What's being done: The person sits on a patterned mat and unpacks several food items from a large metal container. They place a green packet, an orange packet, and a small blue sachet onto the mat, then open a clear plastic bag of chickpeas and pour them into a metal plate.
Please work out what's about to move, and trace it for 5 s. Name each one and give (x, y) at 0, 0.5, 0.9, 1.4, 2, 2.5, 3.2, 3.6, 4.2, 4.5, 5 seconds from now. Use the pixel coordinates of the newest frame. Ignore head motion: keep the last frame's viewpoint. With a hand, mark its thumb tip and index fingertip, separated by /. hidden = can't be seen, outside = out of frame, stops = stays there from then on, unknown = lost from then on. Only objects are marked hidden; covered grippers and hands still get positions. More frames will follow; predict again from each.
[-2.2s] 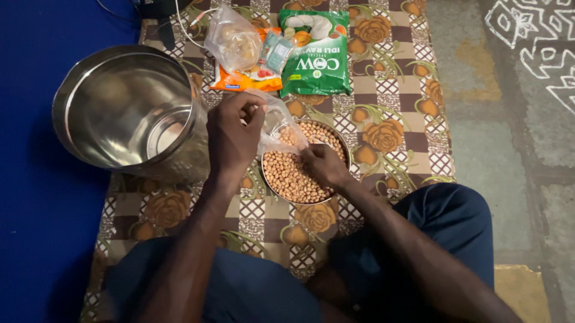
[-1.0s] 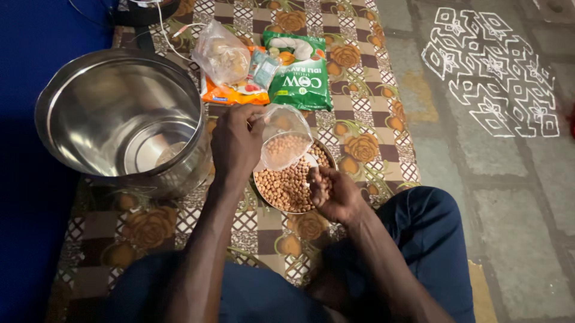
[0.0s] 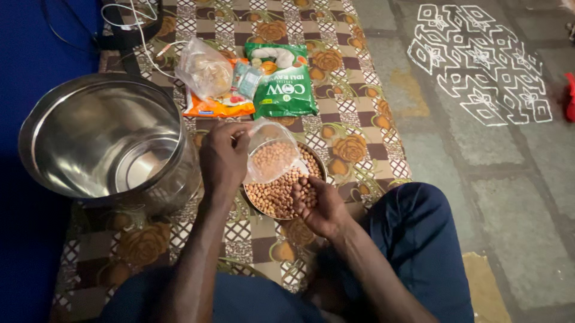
clear plastic bag of chickpeas: (270, 152) (264, 148) (260, 148) (265, 149) (266, 149) (265, 146) (267, 149) (268, 147) (263, 148) (259, 151) (267, 149)
handful of chickpeas: (307, 193) (291, 158) hidden hidden hidden hidden hidden hidden hidden hidden hidden
left hand: (249, 136)/(248, 125) (246, 130)/(244, 125) (241, 126)/(237, 122) stops
right hand: (309, 176)/(304, 182) (306, 139)/(281, 146) (291, 122)/(273, 130) (304, 173)/(305, 164) (300, 177)/(293, 156) (274, 190)/(271, 174) (312, 163)/(292, 161) (315, 160)/(299, 163) (296, 131)/(281, 133) (296, 127)/(281, 126) (301, 183)/(296, 169)

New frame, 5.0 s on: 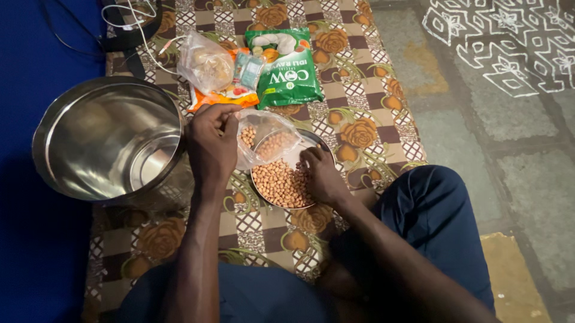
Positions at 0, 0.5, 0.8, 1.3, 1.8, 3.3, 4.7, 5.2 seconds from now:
right hand: (306, 170)/(300, 156) (269, 168)/(264, 145) (263, 179)/(262, 162) (313, 134)/(301, 144) (333, 139)/(320, 138) (306, 169)/(301, 148) (278, 161)/(279, 155) (318, 145)/(305, 140)

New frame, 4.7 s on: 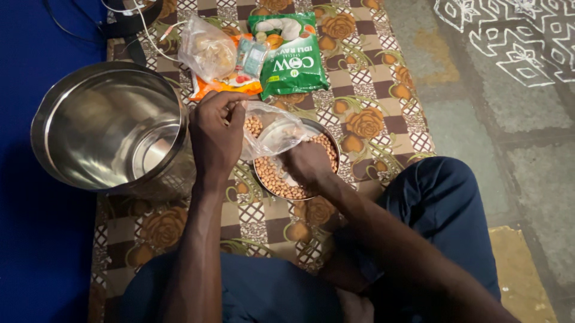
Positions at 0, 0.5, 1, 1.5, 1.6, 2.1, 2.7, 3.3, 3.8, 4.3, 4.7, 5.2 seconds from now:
clear plastic bag of chickpeas: (270, 130) (269, 130) (268, 130) (266, 131) (259, 131) (253, 134) (268, 128) (263, 129) (277, 136) (264, 123) (269, 127) (273, 131)
left hand: (243, 105)/(245, 98) (241, 106)/(243, 98) (240, 104)/(241, 97) (244, 107)/(245, 97) (242, 105)/(245, 97) (240, 106)/(242, 95) (232, 101)/(235, 91) (234, 101)/(235, 94) (263, 142)/(255, 91) (236, 124)/(239, 83) (244, 132)/(252, 95) (250, 125)/(254, 97)
right hand: (282, 153)/(283, 146) (323, 137)/(310, 131) (321, 149)/(307, 145) (314, 128)/(307, 125) (304, 122)/(288, 119) (291, 110)/(269, 110) (312, 157)/(303, 136) (258, 167)/(256, 152) (287, 164)/(289, 157) (321, 139)/(302, 134) (323, 148)/(307, 143) (332, 136)/(327, 139)

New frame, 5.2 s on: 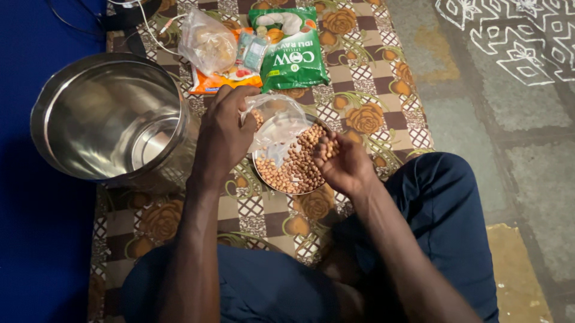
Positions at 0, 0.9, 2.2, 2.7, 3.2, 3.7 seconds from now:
clear plastic bag of chickpeas: (274, 123) (262, 125) (248, 100) (252, 107) stops
left hand: (251, 117)/(256, 89) (243, 102)/(246, 95) (241, 119)/(212, 73) (301, 174)/(297, 161) (288, 163)/(289, 146) (279, 145)/(291, 149)
right hand: (333, 130)/(328, 133) (295, 102)/(282, 105) (272, 81)/(274, 69) (312, 151)/(306, 132) (311, 179)/(294, 146) (303, 150)/(293, 138)

